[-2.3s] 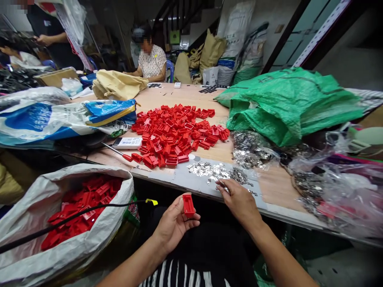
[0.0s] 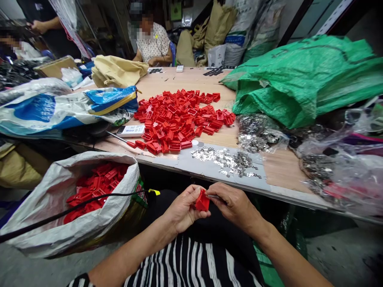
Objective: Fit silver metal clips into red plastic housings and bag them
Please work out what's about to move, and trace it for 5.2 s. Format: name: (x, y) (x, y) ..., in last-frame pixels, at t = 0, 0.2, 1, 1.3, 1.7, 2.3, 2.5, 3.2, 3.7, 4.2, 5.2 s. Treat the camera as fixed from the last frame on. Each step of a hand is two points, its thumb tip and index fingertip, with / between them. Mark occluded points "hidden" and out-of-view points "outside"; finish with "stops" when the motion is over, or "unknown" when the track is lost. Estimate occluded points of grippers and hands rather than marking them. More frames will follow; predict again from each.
red plastic housing: (202, 202) (202, 202) (203, 202) (204, 206) (201, 198) (202, 210) (200, 216) (199, 186) (190, 183) (187, 183) (183, 175)
small yellow-handled screwdriver: (214, 197) (214, 196) (224, 190) (221, 193) (219, 189) (221, 198) (220, 202) (218, 182) (208, 178) (219, 163) (207, 157)
left hand: (200, 189)/(202, 191) (200, 189)/(202, 191) (201, 189)/(202, 192) (203, 192)/(204, 194) (202, 187)/(205, 186) (205, 198)/(204, 186) (204, 205)/(206, 189) (203, 194)/(203, 179) (194, 188)/(193, 179) (193, 186)/(188, 178) (184, 175)/(182, 167)
right hand: (211, 195)/(206, 197) (210, 195)/(206, 197) (212, 190)/(210, 191) (208, 196)/(213, 198) (207, 190)/(212, 191) (208, 205)/(204, 197) (207, 214)/(203, 202) (205, 184)/(203, 182) (197, 179)/(194, 182) (210, 162)/(210, 162) (205, 159)/(205, 158)

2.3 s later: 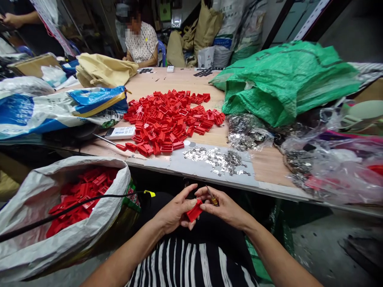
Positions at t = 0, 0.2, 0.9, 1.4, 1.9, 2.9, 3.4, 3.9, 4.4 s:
red plastic housing: (194, 210) (193, 217) (191, 187) (182, 184) (179, 184) (175, 176) (180, 174) (182, 171) (183, 163)
small yellow-handled screwdriver: (212, 198) (212, 202) (209, 181) (200, 178) (210, 162) (199, 157) (197, 170) (201, 165) (193, 168)
silver metal clip: hidden hidden hidden hidden hidden (194, 157) (187, 175) hidden hidden
left hand: (197, 198)/(197, 186) (196, 205)/(198, 189) (195, 195)/(195, 180) (186, 189)/(185, 180) (185, 187)/(180, 179) (176, 177)/(173, 168) (183, 176)/(182, 163) (186, 174)/(183, 162) (187, 168)/(189, 156)
right hand: (200, 206)/(197, 197) (200, 215)/(196, 202) (197, 184)/(195, 182) (189, 180)/(186, 182) (202, 162)/(202, 162) (196, 159)/(196, 158) (185, 174)/(192, 173) (197, 168)/(194, 168) (195, 169)/(190, 168)

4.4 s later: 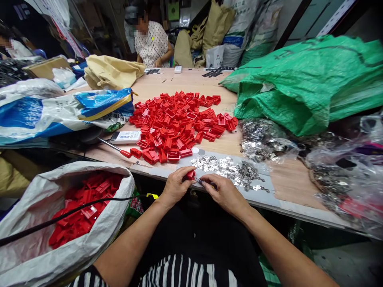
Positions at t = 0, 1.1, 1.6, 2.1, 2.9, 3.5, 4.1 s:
red plastic housing: (191, 175) (191, 175) (191, 175) (192, 174) (196, 195) (193, 196) (99, 190)
small yellow-handled screwdriver: (202, 181) (200, 180) (202, 181) (204, 185) (209, 197) (206, 195) (122, 189)
left hand: (196, 181)/(197, 167) (196, 180)/(197, 168) (197, 182)/(197, 169) (197, 180)/(197, 168) (191, 186)/(194, 188) (186, 184)/(194, 188) (163, 185)/(173, 179)
right hand: (204, 182)/(199, 181) (202, 180)/(198, 181) (202, 182)/(199, 182) (202, 181)/(198, 183) (205, 200)/(196, 186) (202, 198)/(194, 189) (124, 201)/(114, 186)

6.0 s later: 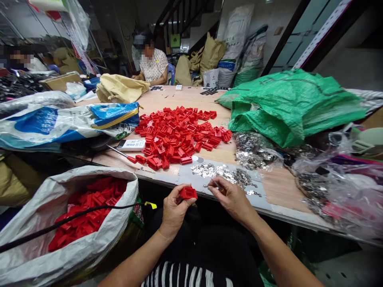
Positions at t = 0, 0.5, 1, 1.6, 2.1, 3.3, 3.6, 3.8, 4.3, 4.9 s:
red plastic housing: (189, 193) (194, 201) (194, 200) (199, 210) (199, 210) (183, 188) (187, 186) (190, 187) (195, 187) (191, 183)
small yellow-handled screwdriver: (215, 186) (208, 200) (220, 196) (216, 205) (213, 209) (209, 172) (207, 180) (205, 187) (200, 198) (208, 184)
silver metal clip: (205, 186) (201, 198) hidden hidden hidden hidden hidden hidden hidden hidden
silver metal clip: hidden hidden hidden hidden hidden (200, 171) (196, 183) (195, 186) hidden hidden
left hand: (195, 198)/(190, 186) (201, 206)/(198, 192) (201, 207)/(196, 192) (207, 218)/(206, 203) (205, 218)/(203, 203) (184, 187)/(181, 179) (187, 184)/(184, 173) (191, 185)/(187, 173) (199, 189)/(196, 177) (197, 188)/(196, 174)
right hand: (211, 186)/(211, 188) (204, 199)/(203, 203) (209, 198)/(205, 200) (205, 208)/(211, 207) (207, 213)/(206, 209) (202, 171)/(202, 171) (199, 182)/(198, 183) (201, 187)/(195, 188) (205, 198)/(197, 197) (209, 187)/(201, 181)

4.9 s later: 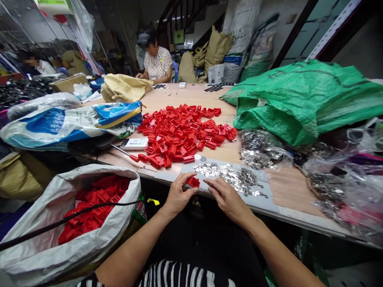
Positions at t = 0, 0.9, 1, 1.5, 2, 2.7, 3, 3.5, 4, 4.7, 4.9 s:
red plastic housing: (193, 183) (195, 178) (195, 177) (194, 178) (194, 193) (193, 198) (162, 186) hidden hidden hidden hidden
red plastic housing: (189, 159) (189, 159) (189, 159) (189, 159) (189, 159) (189, 159) (189, 159) (188, 156) (188, 163) (201, 207) (203, 207)
small yellow-handled screwdriver: (210, 184) (203, 184) (203, 184) (200, 184) (207, 198) hidden hidden hidden hidden (245, 195) (239, 196)
left hand: (198, 188)/(198, 173) (198, 184)/(200, 171) (198, 184)/(200, 171) (199, 185)/(201, 174) (195, 189)/(191, 189) (187, 191)/(187, 193) (165, 182)/(178, 180) (160, 183)/(172, 182) (174, 181)/(178, 181) (203, 203)/(207, 203) (202, 202)/(209, 203)
right hand: (211, 187)/(203, 181) (206, 185)/(200, 185) (206, 185)/(201, 185) (204, 185)/(200, 185) (206, 200)/(198, 186) (200, 196)/(194, 198) (165, 191)/(163, 188) (187, 160)/(182, 152) (195, 166)/(191, 162) (240, 194)/(238, 193) (237, 196)/(236, 196)

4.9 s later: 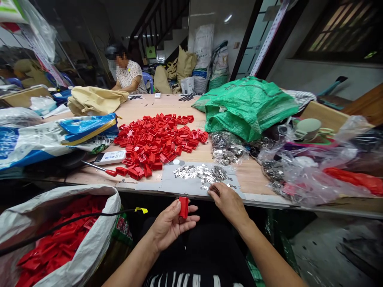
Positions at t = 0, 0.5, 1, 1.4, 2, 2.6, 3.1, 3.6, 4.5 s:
red plastic housing: (184, 207) (181, 202) (186, 204) (191, 215) (186, 201) (187, 208) (184, 208) (186, 208) (186, 211)
small yellow-handled screwdriver: (213, 191) (218, 187) (211, 194) (205, 200) (210, 203) (201, 205) (204, 204) (204, 203) (200, 205)
silver metal clip: hidden (212, 186) (196, 196) (193, 201) hidden hidden hidden hidden hidden
left hand: (181, 203)/(188, 202) (180, 200)/(184, 197) (189, 202)/(187, 192) (192, 199)/(192, 203) (192, 207)/(185, 189) (193, 213)/(191, 199) (190, 213)/(186, 201) (191, 214)/(188, 201) (190, 217)/(188, 203)
right hand: (212, 191)/(211, 191) (214, 185)/(212, 185) (201, 195)/(200, 196) (196, 201)/(196, 203) (201, 203)/(201, 205) (197, 205)/(194, 210) (194, 206)/(195, 208) (194, 206)/(196, 208) (192, 208)/(193, 204)

